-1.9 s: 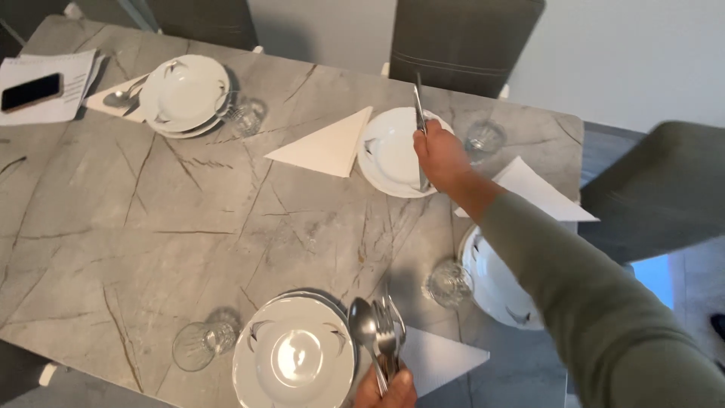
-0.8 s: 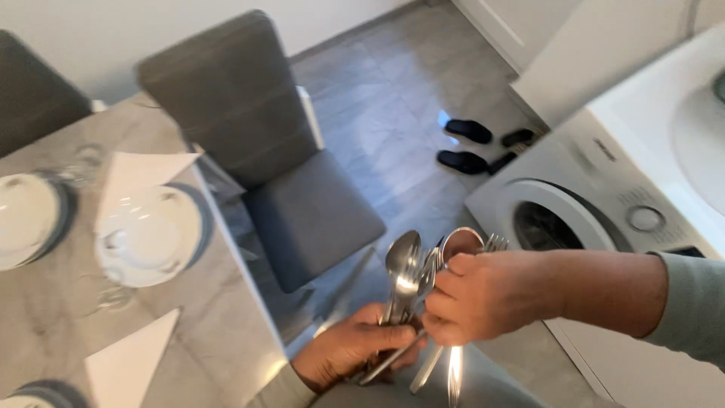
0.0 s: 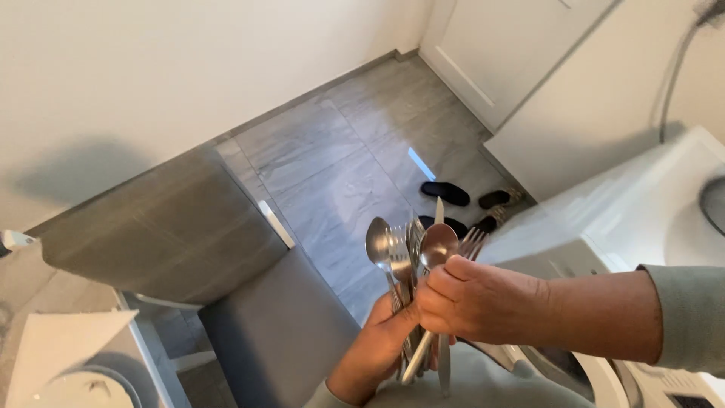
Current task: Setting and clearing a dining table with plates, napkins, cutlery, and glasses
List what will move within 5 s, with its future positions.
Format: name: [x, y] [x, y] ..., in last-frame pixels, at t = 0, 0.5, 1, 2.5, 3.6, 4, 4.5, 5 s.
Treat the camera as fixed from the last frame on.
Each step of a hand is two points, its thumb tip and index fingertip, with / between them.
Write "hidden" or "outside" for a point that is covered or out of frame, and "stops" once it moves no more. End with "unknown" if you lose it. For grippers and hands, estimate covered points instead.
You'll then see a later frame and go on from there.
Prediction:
bundle of spoons, forks and knives: [401, 283] [371, 156] [302, 20] outside outside outside outside outside
spoon, fork and knife set: [442, 283] [405, 143] [329, 9] outside hidden hidden hidden hidden
left hand: [430, 295]/[445, 310] [401, 152]/[411, 192] [332, 6]/[344, 43] outside outside outside outside outside
right hand: [435, 315]/[433, 305] [393, 164]/[398, 163] [335, 30]/[330, 30] outside outside outside outside outside

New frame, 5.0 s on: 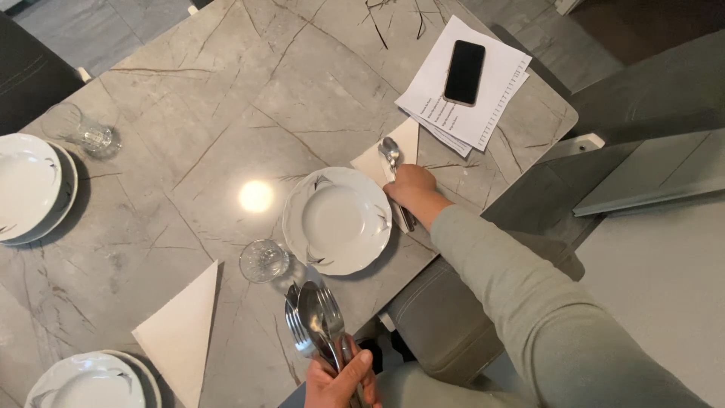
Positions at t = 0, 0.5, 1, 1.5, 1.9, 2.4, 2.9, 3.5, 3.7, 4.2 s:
bundle of spoons, forks and knives: [325, 338] [344, 322] [338, 323] [308, 286] outside outside outside outside outside outside
spoon, fork and knife set: [395, 176] [392, 167] [397, 160] [313, 273] hidden hidden hidden hidden hidden hidden
left hand: [371, 349]/[364, 369] [390, 333]/[380, 347] [377, 325]/[378, 351] [325, 286]/[345, 288] outside/[297, 392] outside outside outside outside outside
right hand: [387, 189]/[399, 185] [391, 186]/[396, 186] [404, 174]/[410, 167] [337, 297]/[342, 281] outside outside outside outside outside outside

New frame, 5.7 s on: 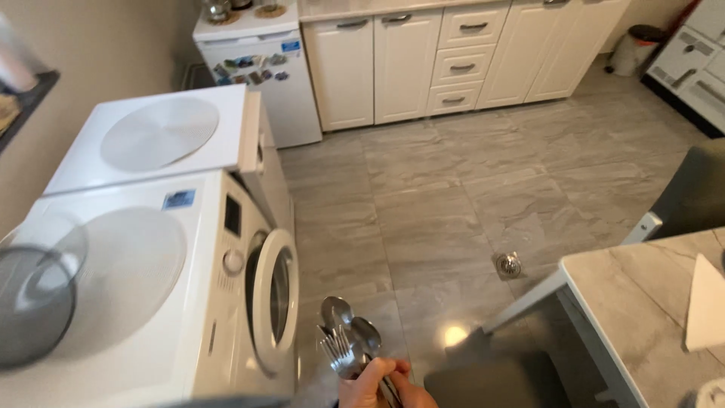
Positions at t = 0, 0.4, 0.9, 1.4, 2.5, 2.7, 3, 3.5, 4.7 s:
bundle of spoons, forks and knives: [357, 349] [365, 206] [417, 99] [424, 26] outside stops
left hand: [390, 361]/[400, 365] [384, 207]/[385, 212] [433, 100]/[434, 104] [437, 12]/[437, 21] outside outside outside outside outside
right hand: [391, 360]/[384, 360] [376, 227]/[372, 236] [421, 135]/[415, 135] [424, 58]/[429, 55] outside outside outside outside outside

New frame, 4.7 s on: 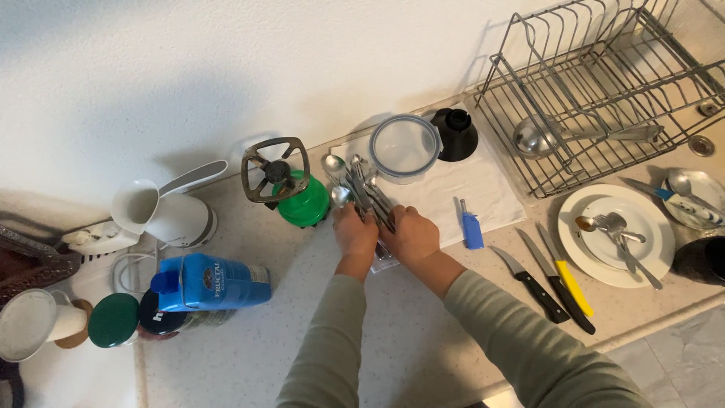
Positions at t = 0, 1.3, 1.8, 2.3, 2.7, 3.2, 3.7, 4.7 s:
blue kitchen lighter: [470, 227] [470, 227] [470, 227] [470, 227] [470, 227] [470, 218] [481, 232] [540, 252]
left hand: [366, 213]/[352, 204] [372, 217]/[366, 207] [364, 221]/[351, 212] [370, 225]/[356, 216] [374, 230]/[358, 221] [383, 236]/[367, 225] [386, 264]/[371, 246] [432, 366]/[430, 351]
right hand: [379, 227]/[397, 222] [379, 231]/[385, 239] [394, 218]/[396, 222] [385, 222]/[392, 213] [390, 228]/[398, 223] [472, 239]/[480, 211] [469, 245]/[487, 227] [506, 297]/[511, 288]

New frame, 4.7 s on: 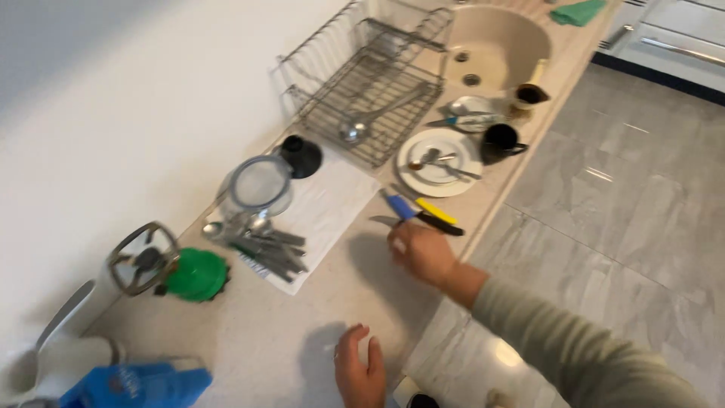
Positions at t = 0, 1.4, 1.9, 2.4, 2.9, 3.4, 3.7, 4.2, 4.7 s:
left hand: [374, 340]/[367, 330] outside outside outside outside outside outside outside outside
right hand: [398, 252]/[398, 243] outside outside outside unknown

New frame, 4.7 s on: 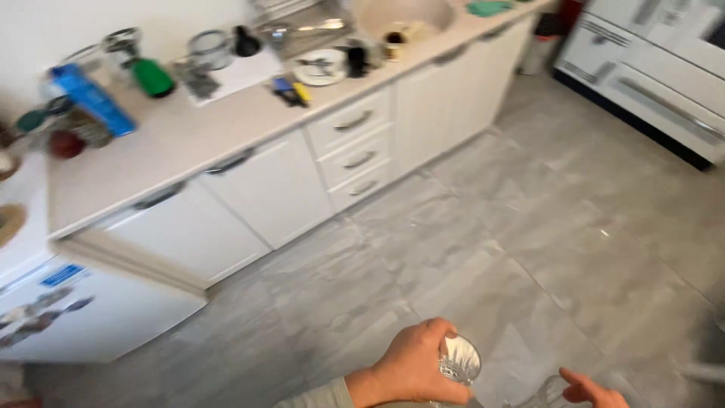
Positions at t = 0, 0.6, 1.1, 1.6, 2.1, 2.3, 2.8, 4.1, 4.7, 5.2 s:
clear drinking glass: [457, 360] [311, 233] [281, 154] [239, 67] [249, 69] [249, 67] [242, 68] hidden hidden hidden
clear drinking glass: [552, 394] [375, 214] [313, 116] [252, 49] [257, 55] [260, 58] [252, 33] hidden hidden hidden
left hand: [465, 394]/[456, 341] [327, 243]/[304, 216] [296, 157]/[269, 141] [249, 76]/[230, 59] [256, 78]/[238, 62] [255, 76]/[237, 59] [248, 111]/[237, 98] [466, 238]/[458, 238] [614, 401]/outside outside
right hand: [566, 407]/[563, 371] [367, 242]/[373, 197] [312, 140]/[310, 111] [257, 68]/[255, 41] [260, 71]/[260, 49] [261, 73]/[262, 52] [257, 80]/[254, 72] [466, 280]/[463, 291] outside outside

